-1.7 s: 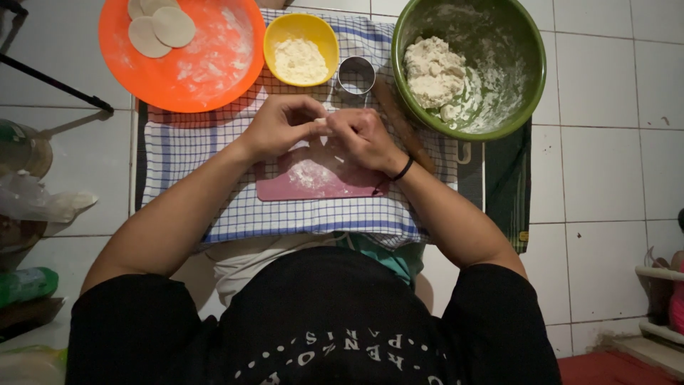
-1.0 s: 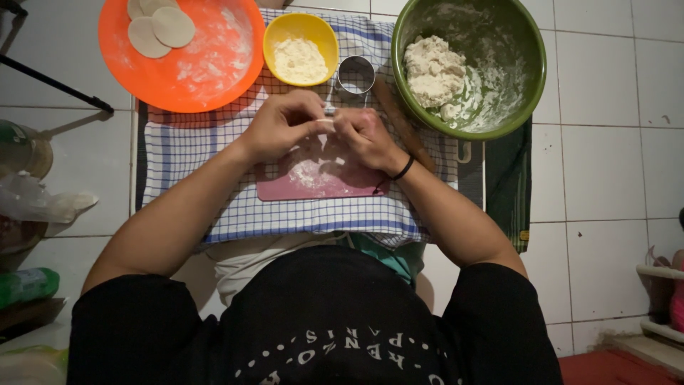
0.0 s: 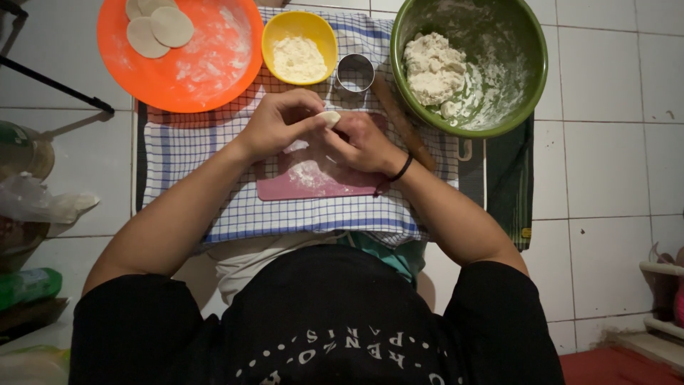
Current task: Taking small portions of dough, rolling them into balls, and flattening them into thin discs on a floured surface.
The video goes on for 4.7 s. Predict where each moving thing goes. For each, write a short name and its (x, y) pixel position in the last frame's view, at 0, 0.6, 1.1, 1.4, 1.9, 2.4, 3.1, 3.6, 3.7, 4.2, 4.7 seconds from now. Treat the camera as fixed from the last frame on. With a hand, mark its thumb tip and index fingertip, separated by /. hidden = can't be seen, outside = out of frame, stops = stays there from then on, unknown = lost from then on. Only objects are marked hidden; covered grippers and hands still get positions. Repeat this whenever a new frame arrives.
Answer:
small piece of white dough: (329, 119) (324, 111) (319, 114) (318, 112) (318, 111) (327, 114) (323, 116) (318, 108) (319, 109) (320, 117) (320, 123)
left hand: (327, 124)/(326, 119) (324, 116)/(322, 111) (327, 123)/(324, 114) (326, 116)/(325, 107) (321, 116)/(323, 112) (325, 128)/(322, 115) (330, 121)/(328, 104) (326, 118)/(322, 92) (326, 119)/(322, 93) (327, 129)/(321, 111) (327, 137)/(322, 124)
right hand: (322, 133)/(330, 142) (316, 133)/(330, 144) (314, 142)/(328, 147) (316, 137)/(324, 146) (323, 130)/(323, 130) (330, 122)/(323, 112) (326, 122)/(322, 119) (317, 126)/(315, 105) (316, 124)/(315, 106) (326, 118)/(327, 130) (326, 123)/(333, 139)

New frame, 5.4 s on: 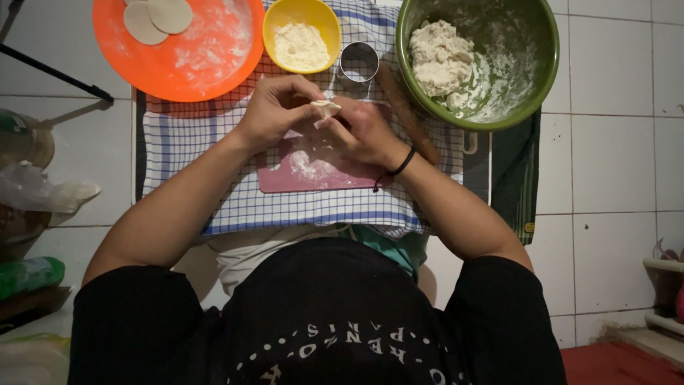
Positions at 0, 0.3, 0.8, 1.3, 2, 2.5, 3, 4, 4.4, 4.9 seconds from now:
right hand: (321, 119)/(331, 123) (321, 117)/(327, 123) (322, 122)/(327, 128) (326, 122)/(321, 119) (321, 123)/(323, 120) (322, 119)/(332, 126) (323, 119)/(335, 126) (326, 118)/(326, 120) (323, 119)/(329, 119) (334, 109)/(319, 102)

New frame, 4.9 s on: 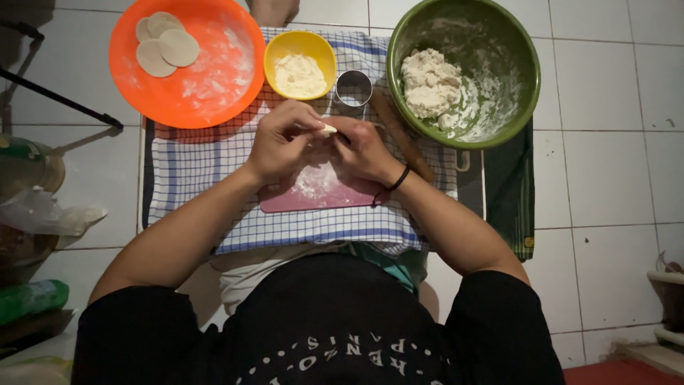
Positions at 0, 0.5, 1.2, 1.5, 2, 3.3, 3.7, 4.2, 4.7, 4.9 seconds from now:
right hand: (330, 132)/(316, 127) (327, 137)/(317, 128) (323, 139)/(325, 141) (320, 140)/(327, 145) (324, 139)/(325, 140) (316, 143)/(320, 143) (317, 144)/(325, 148) (314, 148)/(324, 149) (318, 144)/(326, 151) (319, 147)/(328, 153)

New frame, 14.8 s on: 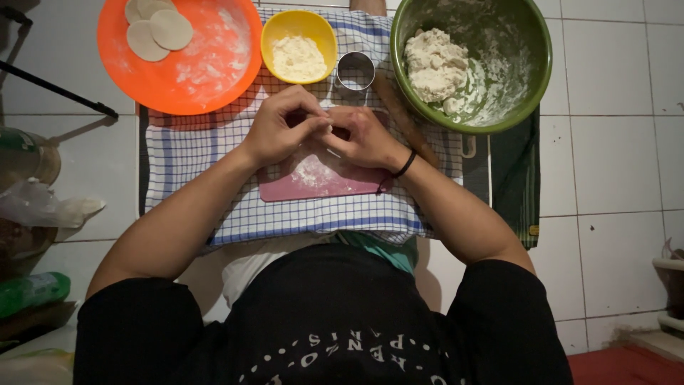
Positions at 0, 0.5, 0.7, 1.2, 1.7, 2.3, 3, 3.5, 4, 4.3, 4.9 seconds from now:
small piece of white dough: (328, 127) (329, 128) (329, 128) (329, 128) (328, 128) (327, 127) (332, 123) (335, 115) (334, 124) stops

